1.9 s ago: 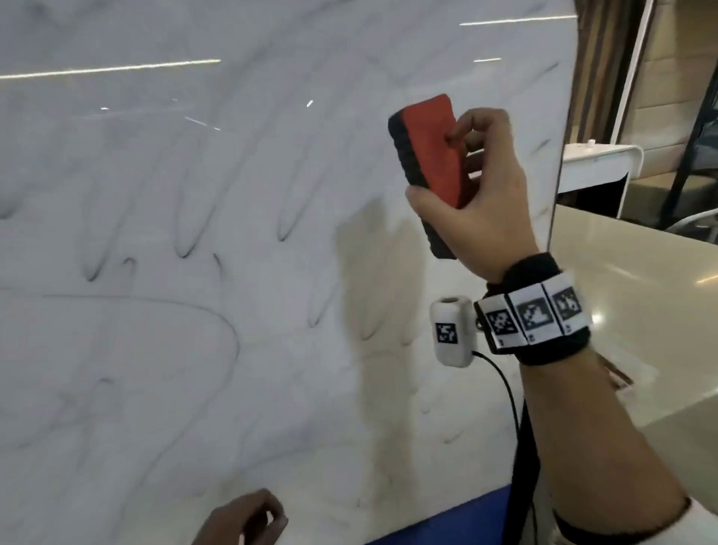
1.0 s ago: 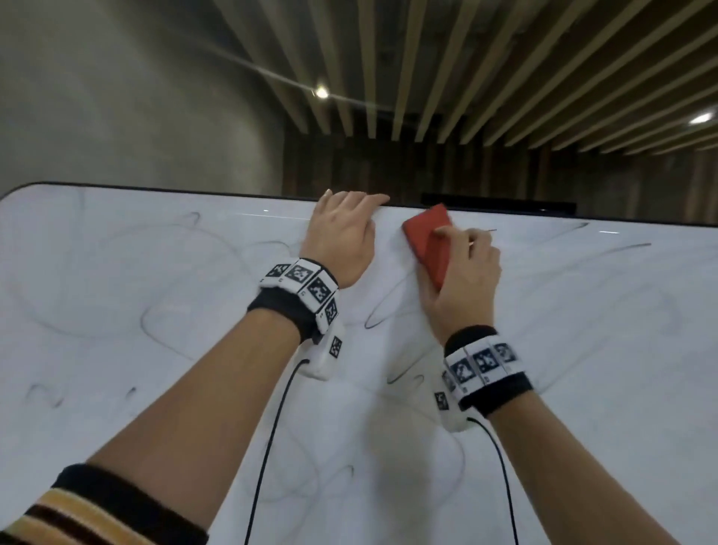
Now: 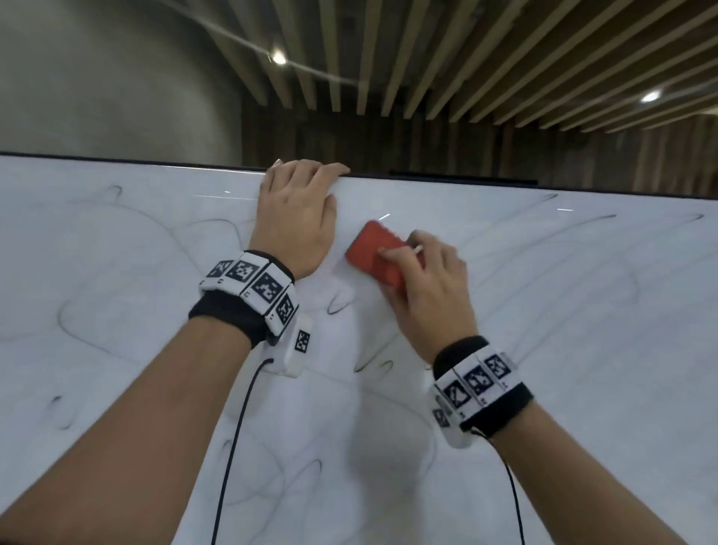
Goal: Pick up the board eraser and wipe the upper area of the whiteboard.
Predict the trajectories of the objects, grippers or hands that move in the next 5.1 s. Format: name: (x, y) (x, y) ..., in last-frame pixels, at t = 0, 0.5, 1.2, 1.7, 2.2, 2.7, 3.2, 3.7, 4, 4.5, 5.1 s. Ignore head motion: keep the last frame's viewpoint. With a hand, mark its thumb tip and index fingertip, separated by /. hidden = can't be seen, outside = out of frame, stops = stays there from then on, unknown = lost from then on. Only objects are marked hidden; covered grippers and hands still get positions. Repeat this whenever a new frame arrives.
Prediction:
red and black board eraser: (385, 257) (462, 217) (419, 293) (494, 266) (643, 242) (669, 242) (644, 262) (639, 268) (717, 265) (670, 232) (698, 276)
left hand: (326, 197)/(338, 171) (327, 198)/(339, 171) (331, 202)/(338, 173) (399, 200)/(404, 173) (476, 206)/(480, 179) (486, 211)/(479, 178) (523, 257)/(513, 214) (539, 242)/(519, 195) (571, 220)/(531, 185) (577, 216)/(532, 185) (570, 218)/(533, 186)
right hand: (387, 280)/(391, 254) (457, 238)/(465, 209) (430, 310)/(421, 282) (495, 289)/(495, 250) (616, 255)/(651, 220) (638, 257)/(676, 225) (626, 282)/(652, 243) (635, 291)/(643, 251) (695, 280)/outside (662, 259)/(680, 216) (681, 295)/(703, 257)

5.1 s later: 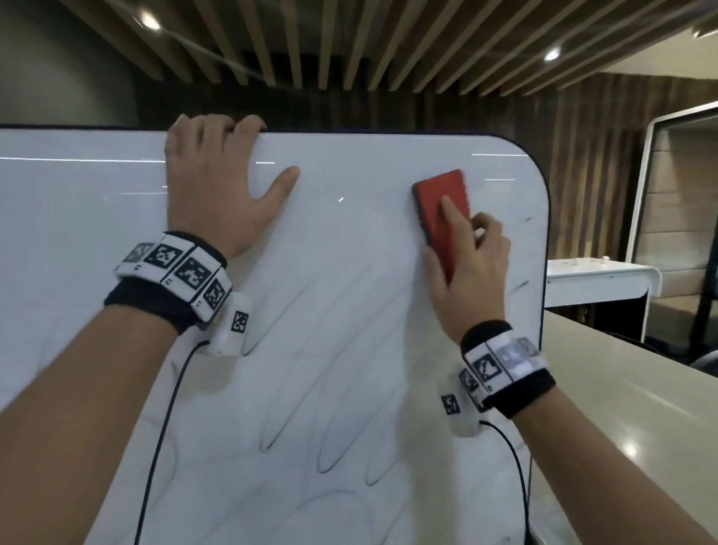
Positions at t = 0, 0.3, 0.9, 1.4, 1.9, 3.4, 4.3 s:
red and black board eraser: (444, 222) (546, 212) (456, 293) (423, 345) (517, 284) (409, 249) (420, 266)
left hand: (287, 166)/(250, 131) (287, 166)/(251, 130) (288, 166)/(247, 126) (289, 173)/(245, 130) (289, 172)/(243, 127) (276, 198)/(250, 125) (115, 249)/(108, 194)
right hand: (431, 245)/(448, 201) (523, 231)/(557, 192) (439, 314)/(460, 275) (411, 369)/(423, 329) (487, 301)/(518, 269) (382, 271)/(416, 233) (392, 281)/(430, 249)

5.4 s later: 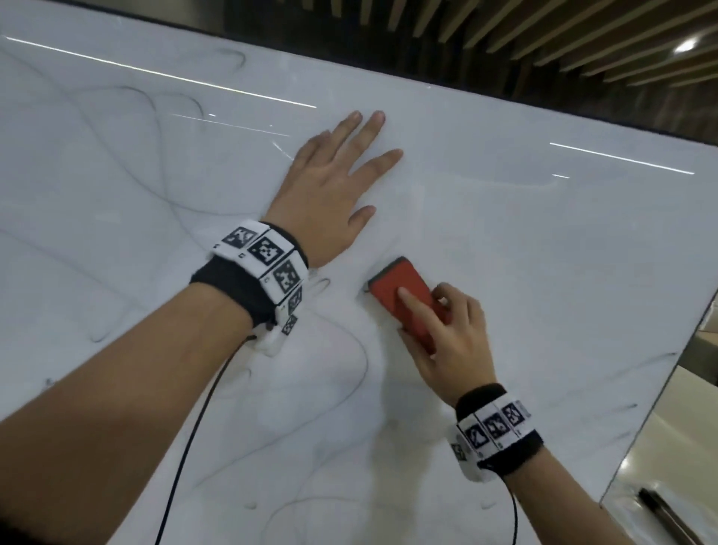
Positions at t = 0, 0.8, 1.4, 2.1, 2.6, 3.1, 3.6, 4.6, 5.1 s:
red and black board eraser: (407, 301) (325, 331) (327, 355) (346, 296) (377, 345) (403, 322) (426, 313) (533, 323) (508, 341)
left hand: (368, 204)/(391, 148) (290, 190)/(279, 135) (290, 197)/(280, 138) (290, 196)/(284, 140) (287, 206)/(282, 145) (293, 211)/(281, 145) (294, 215)/(281, 152) (400, 275)/(389, 230) (405, 274)/(386, 230)
right hand: (404, 323)/(405, 288) (327, 352)/(320, 319) (327, 378)/(320, 347) (337, 323)/(341, 291) (372, 368)/(375, 341) (395, 343)/(401, 315) (409, 331)/(423, 306) (502, 333)/(535, 314) (485, 355)/(511, 332)

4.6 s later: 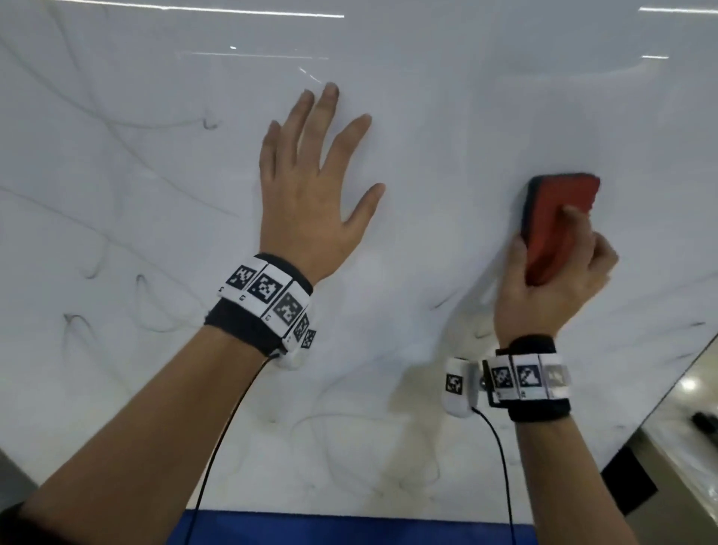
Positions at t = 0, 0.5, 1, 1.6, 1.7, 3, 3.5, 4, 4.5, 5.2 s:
red and black board eraser: (555, 227) (523, 252) (472, 292) (426, 352) (469, 337) (522, 354) (539, 342) (661, 320) (663, 368) (596, 333)
left hand: (375, 178)/(358, 122) (383, 178)/(355, 123) (385, 180)/(356, 122) (483, 224)/(475, 157) (479, 225)/(470, 157) (486, 221)/(467, 158) (488, 221)/(469, 160) (488, 222)/(471, 158) (497, 224)/(473, 161) (490, 264)/(462, 207)
right hand: (515, 242)/(559, 215) (495, 270)/(525, 240) (463, 312)/(477, 281) (437, 363)/(432, 344) (468, 357)/(472, 334) (518, 369)/(529, 347) (535, 362)/(547, 336) (625, 332)/(664, 310) (639, 362)/(685, 362) (570, 334)/(616, 329)

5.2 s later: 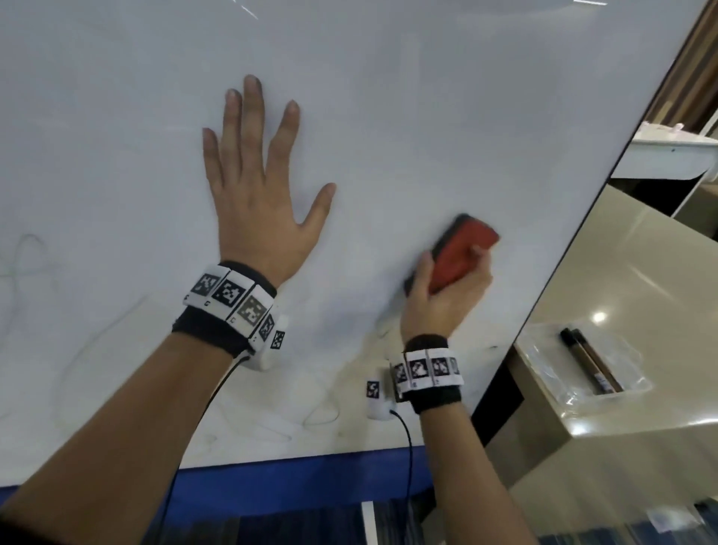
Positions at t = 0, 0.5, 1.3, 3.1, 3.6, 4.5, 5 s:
red and black board eraser: (454, 254) (447, 288) (473, 330) hidden hidden (408, 327) (397, 357)
right hand: (429, 256)/(473, 249) (425, 286)/(462, 283) (459, 322)/(493, 324) unknown

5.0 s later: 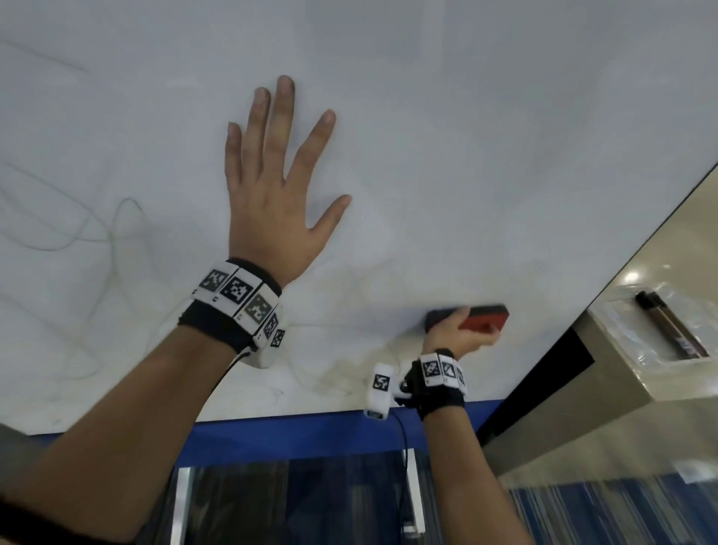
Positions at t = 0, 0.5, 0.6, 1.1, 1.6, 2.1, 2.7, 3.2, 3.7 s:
red and black board eraser: (469, 320) (461, 316) (462, 266) (408, 210) (313, 180) (278, 250) (270, 307) (303, 330) (365, 325)
left hand: (346, 187)/(318, 117) (344, 189)/(318, 117) (345, 191)/(319, 118) (251, 202)/(248, 145) (206, 207)/(187, 147) (194, 207)/(189, 147) (210, 221)/(192, 157) (245, 214)/(197, 159) (253, 213)/(197, 162)
right hand: (464, 308)/(490, 321) (458, 306)/(484, 320) (445, 265)/(488, 264) (390, 231)/(407, 208) (321, 201)/(308, 179) (300, 263)/(271, 257) (293, 310)/(265, 312) (326, 335)/(302, 334) (381, 329)/(364, 326)

